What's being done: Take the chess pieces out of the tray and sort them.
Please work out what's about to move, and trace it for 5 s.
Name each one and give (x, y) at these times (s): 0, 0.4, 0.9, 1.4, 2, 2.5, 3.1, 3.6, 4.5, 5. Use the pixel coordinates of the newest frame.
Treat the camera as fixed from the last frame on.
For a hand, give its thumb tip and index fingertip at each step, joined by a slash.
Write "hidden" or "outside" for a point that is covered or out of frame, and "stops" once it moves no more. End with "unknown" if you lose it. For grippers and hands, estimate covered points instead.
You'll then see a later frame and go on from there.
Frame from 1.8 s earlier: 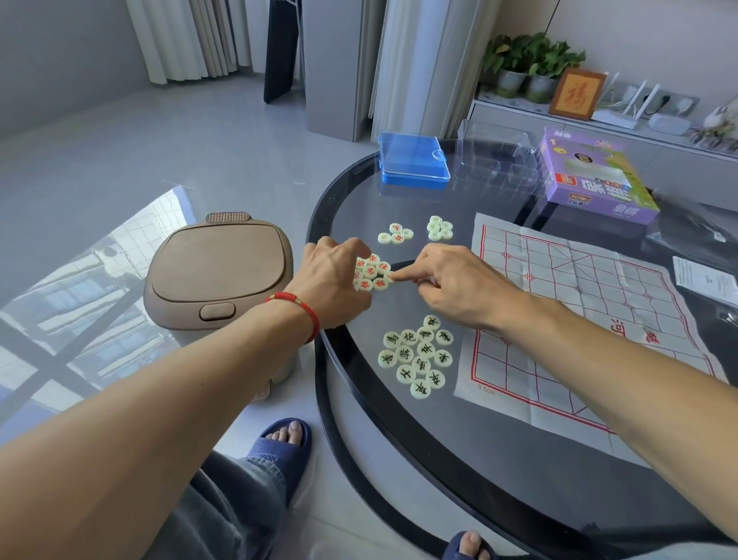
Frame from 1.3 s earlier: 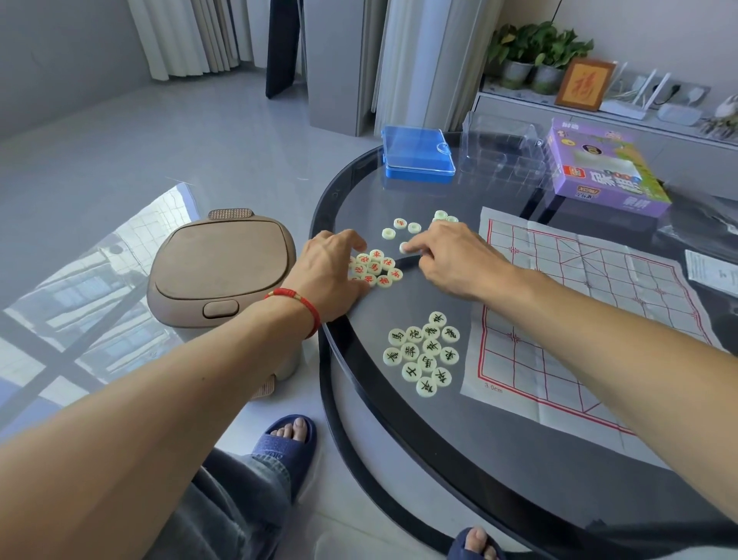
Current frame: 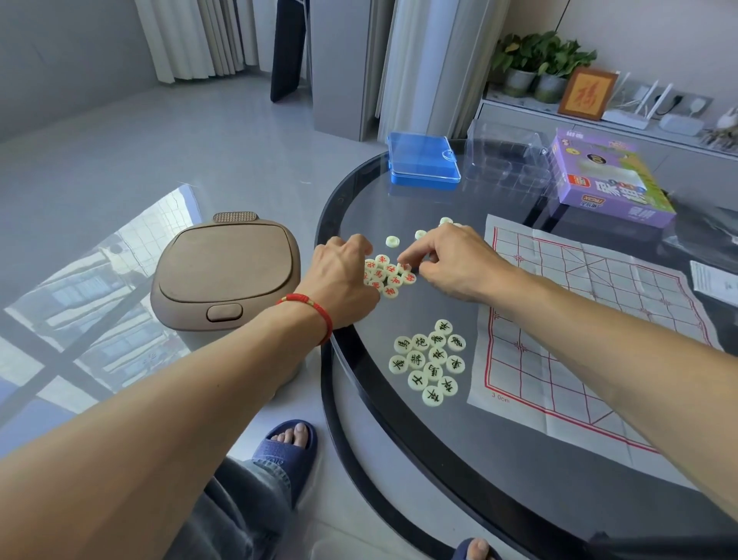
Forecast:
round chess piece with red character: (392, 241) (405, 248) (438, 280) (396, 281) (371, 304) hidden hidden hidden hidden hidden
round chess piece with red character: (421, 234) (421, 234) (421, 234) (421, 234) (424, 251) (438, 276) (430, 304) (424, 327) (416, 316) (410, 290)
round chess piece with red character: (458, 236) (458, 236) (458, 236) (458, 236) (458, 236) (458, 236) (458, 236) (426, 257) (374, 294) (359, 300)
left hand: (373, 286)/(369, 244) (370, 286)/(368, 242) (384, 270)/(387, 236) (392, 275)/(394, 271) (364, 291)/(362, 285) (396, 266)/(396, 266) (412, 304)/(425, 311) (414, 306)/(424, 316) (377, 287)/(376, 285) (359, 291)/(358, 288)
right hand: (430, 259)/(400, 259) (418, 252)/(398, 242) (443, 273)/(437, 269) (445, 256)/(441, 259) (422, 262)/(426, 253) (442, 270)/(442, 263) (484, 248)/(472, 227) (458, 280)/(465, 277) (409, 311)/(424, 302) (447, 241)/(448, 253)

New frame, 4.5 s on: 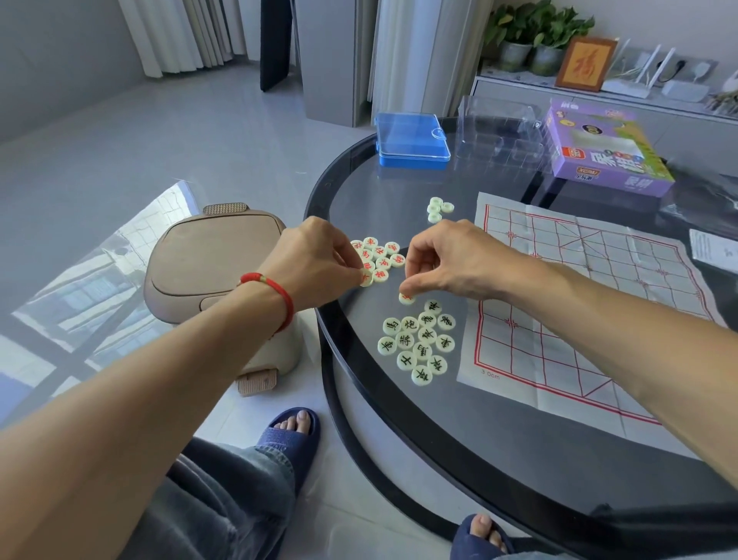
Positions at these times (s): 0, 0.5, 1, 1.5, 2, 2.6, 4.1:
round chess piece with red character: (406, 298) (400, 271) stops
round chess piece with red character: (366, 278) (351, 285) hidden hidden hidden hidden hidden
round chess piece with black character: (435, 217) (432, 218) (437, 240) (418, 270) (416, 289) (414, 311) (414, 311)
round chess piece with red character: (447, 207) (447, 207) (447, 207) (446, 207) (444, 208) (434, 262) hidden
round chess piece with black character: (434, 209) (434, 209) (434, 209) (434, 209) (434, 209) (434, 209) (405, 259)
left hand: (364, 270)/(363, 268) (347, 275)/(345, 273) (351, 265)/(344, 261) (411, 265)/(408, 266) (400, 288)/(407, 295) (402, 270)/(406, 271) (400, 259)/(392, 259)
right hand: (398, 293)/(413, 283) (435, 220)/(437, 233) (430, 247)/(439, 241) (418, 262)/(418, 254) (453, 226)/(439, 205) (436, 255)/(435, 249) (406, 253)/(403, 249)

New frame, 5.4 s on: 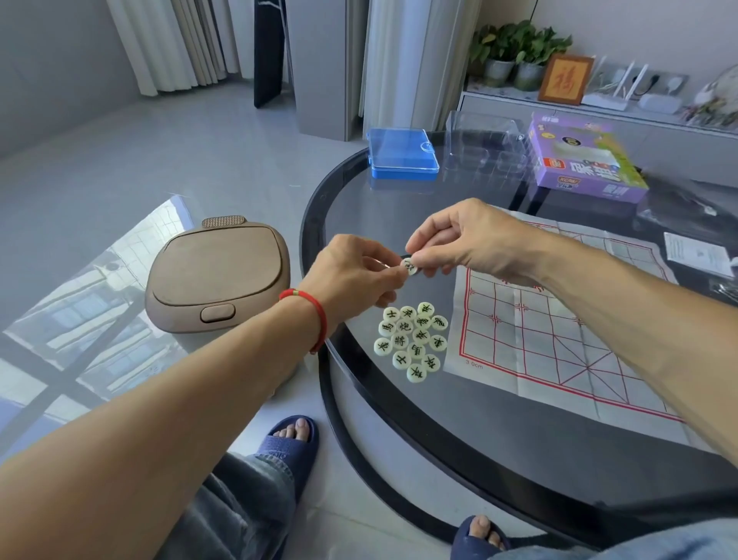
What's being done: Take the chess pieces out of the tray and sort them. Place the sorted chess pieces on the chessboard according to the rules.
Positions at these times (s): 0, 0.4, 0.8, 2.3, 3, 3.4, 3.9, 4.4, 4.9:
bunch of red-character chess pieces: hidden (371, 265) (371, 265) (371, 265) (369, 263) (389, 257) (409, 251) (426, 246) (426, 246)
round chess piece with red character: hidden hidden hidden (391, 272) (403, 262) (533, 258) (567, 256) hidden hidden
left hand: (405, 271)/(400, 272) (370, 296)/(373, 304) (359, 307)/(370, 316) (355, 272)/(359, 257) (368, 252)/(350, 228) (401, 250)/(404, 227) (453, 228)/(454, 208) (432, 199)/(429, 191) (421, 214)/(418, 197)
right hand: (415, 265)/(412, 256) (443, 284)/(451, 275) (492, 323)/(492, 274) (392, 274)/(389, 262) (404, 257)/(413, 255) (538, 261)/(546, 272) (566, 255)/(575, 259) (505, 238)/(500, 230) (453, 230)/(443, 220)

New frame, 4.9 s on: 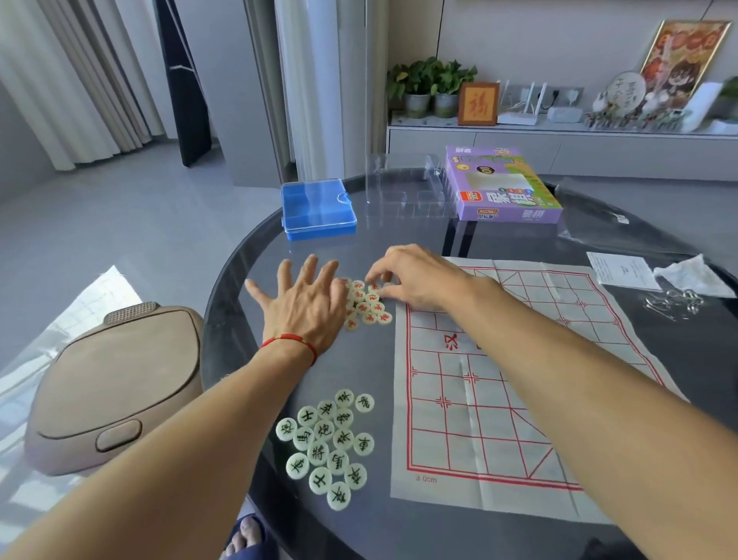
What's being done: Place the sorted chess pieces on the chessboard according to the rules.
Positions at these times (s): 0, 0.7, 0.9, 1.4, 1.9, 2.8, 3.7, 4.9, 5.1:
round chess piece with red character: hidden (384, 317) (381, 313) (385, 290) hidden hidden hidden hidden hidden
round chess piece with red character: hidden hidden hidden hidden (387, 292) (425, 269) hidden hidden hidden
round chess piece with red character: hidden hidden hidden hidden hidden (344, 281) (339, 286) (465, 305) hidden
left hand: (337, 280)/(334, 259) (331, 284)/(329, 251) (333, 284)/(328, 252) (337, 282)/(329, 255) (337, 282)/(329, 253) (335, 281)/(327, 256) (326, 280)/(318, 259) stops
right hand: (376, 290)/(365, 280) (387, 300)/(391, 283) (379, 309)/(383, 300) (392, 287)/(400, 288) (425, 267)/(425, 265) (423, 271)/(430, 268) (339, 281)/(335, 275) (466, 312)/(463, 301) (428, 296)/(435, 291)

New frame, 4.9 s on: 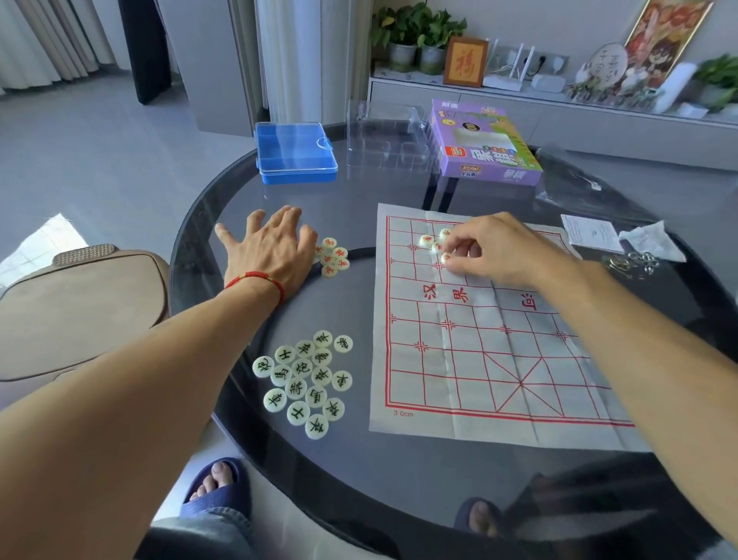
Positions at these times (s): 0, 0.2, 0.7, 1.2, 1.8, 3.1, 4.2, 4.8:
round chess piece with red character: (343, 264) (343, 264) (348, 264) (343, 264) (500, 249) hidden hidden hidden
round chess piece with red character: (329, 270) (329, 270) (329, 270) (329, 270) (329, 270) (412, 249) (396, 244) (396, 244)
left hand: (306, 224)/(297, 208) (305, 223)/(298, 207) (304, 223)/(299, 209) (304, 222)/(299, 210) (303, 222)/(298, 210) (300, 221)/(297, 209) (300, 219)/(301, 217) (293, 248)/(295, 235)
right hand: (446, 263)/(443, 253) (410, 245)/(417, 241) (344, 269)/(350, 256) (339, 266)/(345, 256) (496, 246)/(508, 249) (404, 246)/(418, 240) (513, 240)/(516, 242) (490, 333)/(523, 285)

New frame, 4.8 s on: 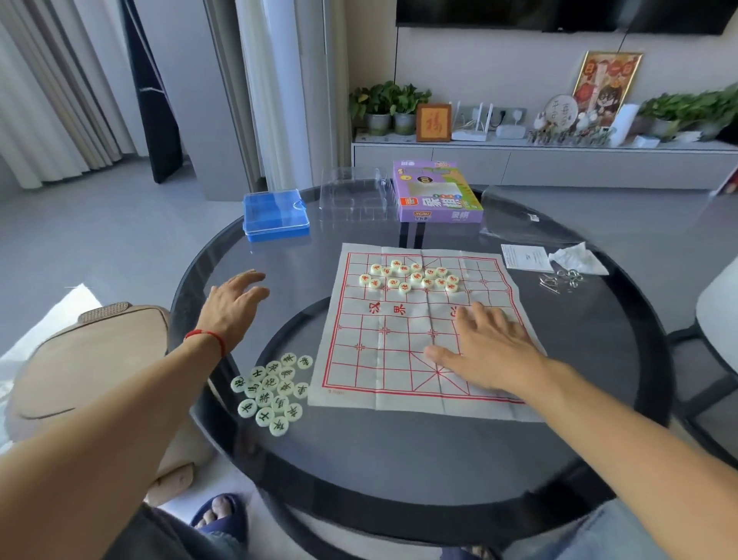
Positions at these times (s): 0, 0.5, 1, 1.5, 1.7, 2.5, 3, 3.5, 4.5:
bunch of black-character chess pieces: (271, 391) (271, 391) (270, 399) (267, 348) (264, 349) (254, 349) stops
round chess piece with black character: hidden hidden hidden hidden hidden (276, 319) (386, 359) stops
round chess piece with black character: hidden hidden hidden hidden hidden hidden hidden (282, 334) (401, 363)
left hand: (265, 289)/(270, 279) (261, 346)/(277, 322) (311, 382)/(318, 338) (303, 329)/(306, 296) (300, 328)/(302, 296) (242, 316)/(250, 307) (229, 319)/(238, 307) (223, 336)/(231, 320) (227, 332)/(235, 321)
right hand: (427, 344)/(459, 304) (360, 380)/(357, 335) (350, 407)/(347, 362) (334, 405)/(330, 359) (331, 406)/(329, 359) (280, 320)/(275, 314) (390, 363)/(394, 353) (286, 334)/(278, 325) (344, 334)/(351, 324)

